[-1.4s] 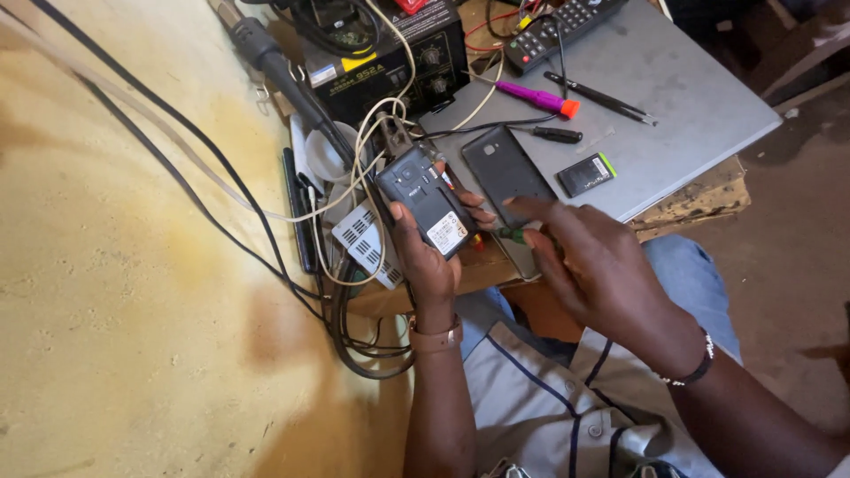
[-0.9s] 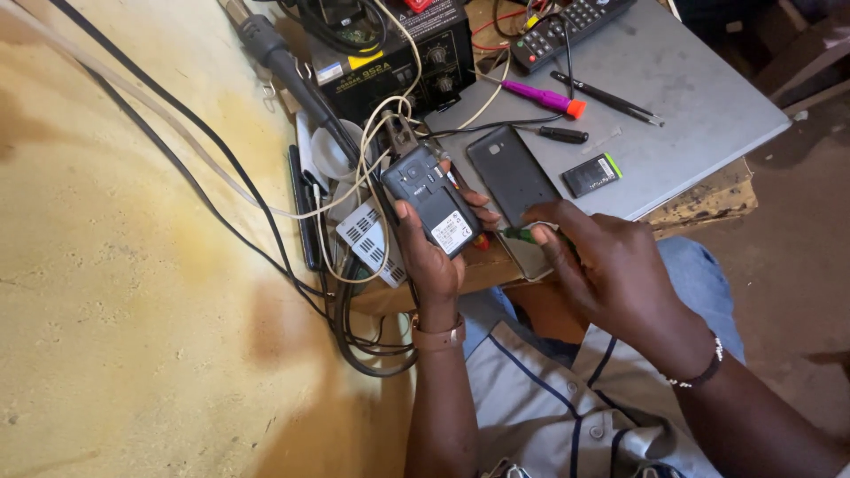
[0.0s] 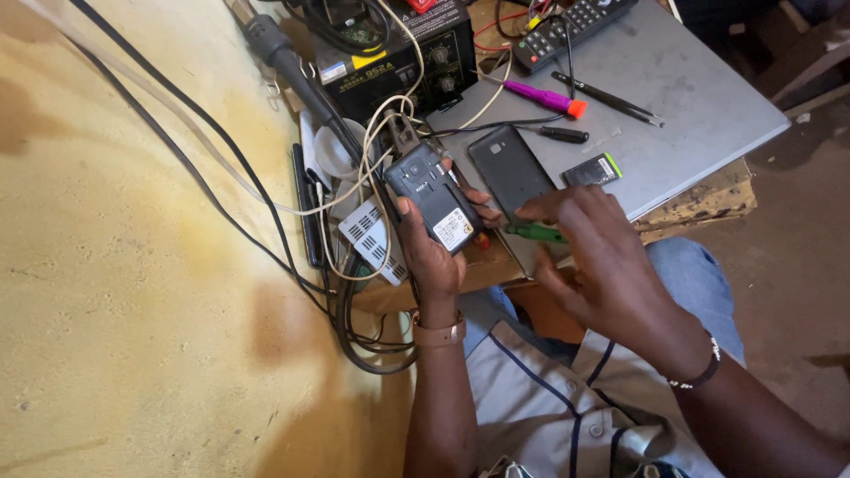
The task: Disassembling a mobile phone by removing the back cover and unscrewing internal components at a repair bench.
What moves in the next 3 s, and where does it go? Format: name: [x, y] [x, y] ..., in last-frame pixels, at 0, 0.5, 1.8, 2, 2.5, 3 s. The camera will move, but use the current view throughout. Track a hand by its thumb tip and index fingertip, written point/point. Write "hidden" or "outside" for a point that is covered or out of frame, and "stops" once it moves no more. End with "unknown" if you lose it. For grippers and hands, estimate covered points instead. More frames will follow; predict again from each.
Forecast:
black phone with exposed back and white label: [432, 199] [434, 200] [458, 215] [480, 224] [485, 218] [468, 213]
green-handled screwdriver: [531, 231] [539, 233] [584, 198] [581, 205] [631, 204] [640, 153]
left hand: [403, 205]/[447, 161] [401, 204]/[446, 160] [425, 220]/[475, 177] [445, 234]/[512, 179] [449, 219]/[519, 181] [428, 216]/[493, 174]
right hand: [540, 251]/[527, 220] [543, 240]/[541, 207] [588, 208]/[587, 188] [586, 216]/[584, 199] [630, 209]/[632, 199] [641, 162]/[644, 149]

